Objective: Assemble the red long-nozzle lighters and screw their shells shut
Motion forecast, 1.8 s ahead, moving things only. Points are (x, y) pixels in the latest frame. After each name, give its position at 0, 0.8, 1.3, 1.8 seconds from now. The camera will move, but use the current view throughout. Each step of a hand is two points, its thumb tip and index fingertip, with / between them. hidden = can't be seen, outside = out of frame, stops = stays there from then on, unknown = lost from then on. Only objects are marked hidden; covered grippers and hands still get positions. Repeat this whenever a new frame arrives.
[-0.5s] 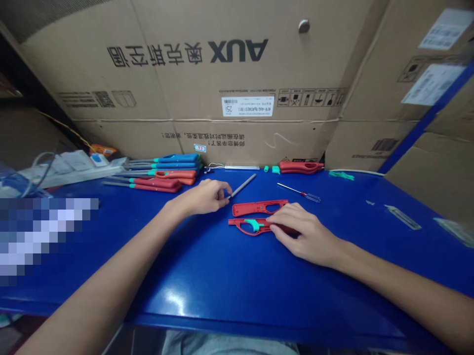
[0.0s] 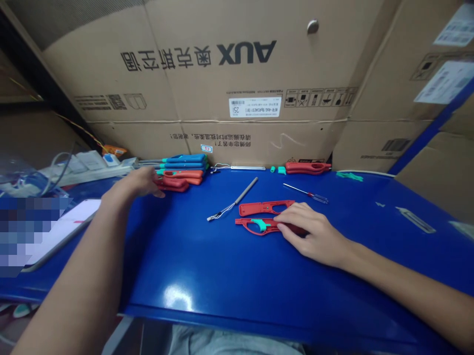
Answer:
left hand: (163, 196)/(157, 185) (167, 190)/(158, 190) (172, 188)/(158, 191) (177, 187)/(160, 191)

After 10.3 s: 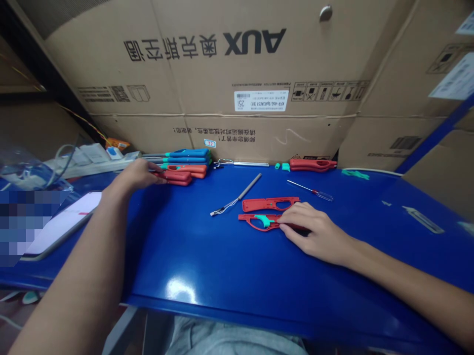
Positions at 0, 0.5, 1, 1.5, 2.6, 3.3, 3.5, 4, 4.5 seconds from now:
metal nozzle tube with wires: (244, 192) (244, 192) (249, 189) (259, 160) (237, 184) (253, 192) (262, 199) (237, 228) (240, 228)
right hand: (284, 225)/(277, 228) (283, 224)/(275, 226) (284, 225)/(275, 226) (285, 224)/(278, 217) (293, 214)/(283, 203) (303, 199)/(294, 195) (300, 203)/(291, 198) (291, 217)/(279, 210) (293, 217)/(287, 216)

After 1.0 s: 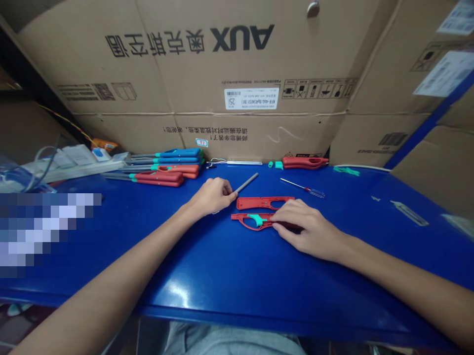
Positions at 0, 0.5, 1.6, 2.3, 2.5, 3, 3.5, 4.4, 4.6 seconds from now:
metal nozzle tube with wires: (241, 188) (249, 159) (227, 185) (244, 192) (254, 198) (228, 229) (231, 229) (225, 224) (225, 225)
left hand: (238, 196)/(232, 198) (251, 176)/(248, 182) (250, 179)/(249, 177) (230, 177)/(239, 187) (242, 205)/(247, 194) (265, 231)/(262, 226) (264, 234)/(258, 233) (254, 232)/(256, 221) (253, 232)/(255, 220)
right hand: (276, 224)/(268, 225) (277, 222)/(270, 216) (285, 212)/(275, 202) (295, 198)/(286, 193) (292, 201)/(283, 197) (283, 216)/(270, 209) (284, 216)/(278, 214) (287, 212)/(281, 209) (288, 210)/(283, 206)

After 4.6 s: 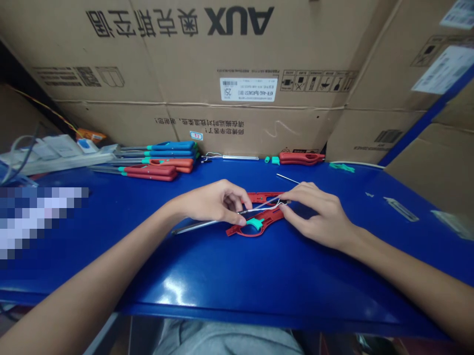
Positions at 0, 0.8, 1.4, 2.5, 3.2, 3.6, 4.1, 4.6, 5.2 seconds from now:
metal nozzle tube with wires: (218, 220) (220, 215) (221, 211) (220, 207) (220, 207) (221, 206) (226, 199) (229, 199) (229, 196)
left hand: (247, 227)/(250, 215) (247, 217)/(248, 208) (246, 212)/(245, 209) (243, 204)/(243, 213) (242, 206)/(242, 212) (240, 207)/(245, 205) (248, 202)/(244, 202) (249, 202)/(244, 206) (248, 199)/(244, 202)
right hand: (284, 205)/(278, 201) (297, 187)/(292, 185) (310, 175)/(314, 179) (315, 162)/(323, 178) (311, 170)/(315, 181) (307, 176)/(308, 182) (295, 193)/(296, 192) (286, 207)/(277, 191) (285, 208)/(274, 187)

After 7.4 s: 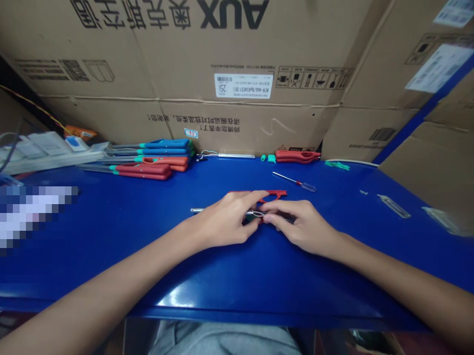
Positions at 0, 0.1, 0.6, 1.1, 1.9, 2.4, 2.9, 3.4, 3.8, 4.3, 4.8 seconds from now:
left hand: (259, 218)/(277, 197) (259, 218)/(279, 196) (258, 217)/(269, 204) (257, 212)/(262, 214) (256, 213)/(259, 217) (254, 212)/(257, 220) (260, 217)/(265, 217) (261, 213)/(265, 213) (259, 212)/(260, 213) stops
right hand: (267, 215)/(258, 216) (266, 216)/(257, 217) (266, 218)/(256, 206) (271, 214)/(261, 211) (271, 215)/(266, 214) (270, 214)/(267, 214) (271, 213)/(268, 216) (269, 217)/(266, 208) (271, 211)/(266, 213) (271, 212)/(265, 212) (270, 213)/(266, 216)

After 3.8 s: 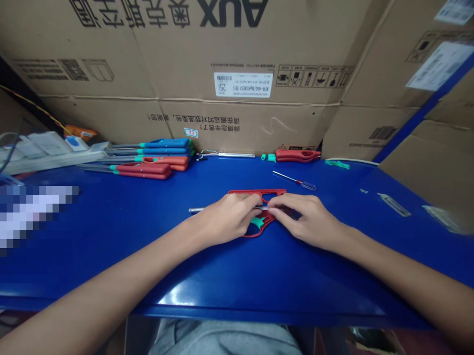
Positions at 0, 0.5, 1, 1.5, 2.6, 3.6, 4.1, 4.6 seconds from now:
metal nozzle tube with wires: (231, 209) (232, 209) (232, 209) (233, 207) (233, 205) (245, 205) stops
red lighter shell half with green trigger: (261, 222) (261, 222) (261, 222) (262, 222) (262, 217) (267, 212) stops
left hand: (259, 211)/(261, 212) (260, 212)/(263, 213) (262, 213)/(262, 215) (253, 211)/(265, 203) (244, 211)/(256, 200) (253, 207)/(264, 196) (257, 207)/(258, 207) (256, 208)/(255, 208)
right hand: (272, 210)/(266, 212) (272, 211)/(266, 210) (271, 212)/(267, 214) (269, 218)/(265, 209) (268, 224)/(264, 216) (272, 215)/(266, 209) (276, 213)/(271, 215) (277, 215)/(271, 218)

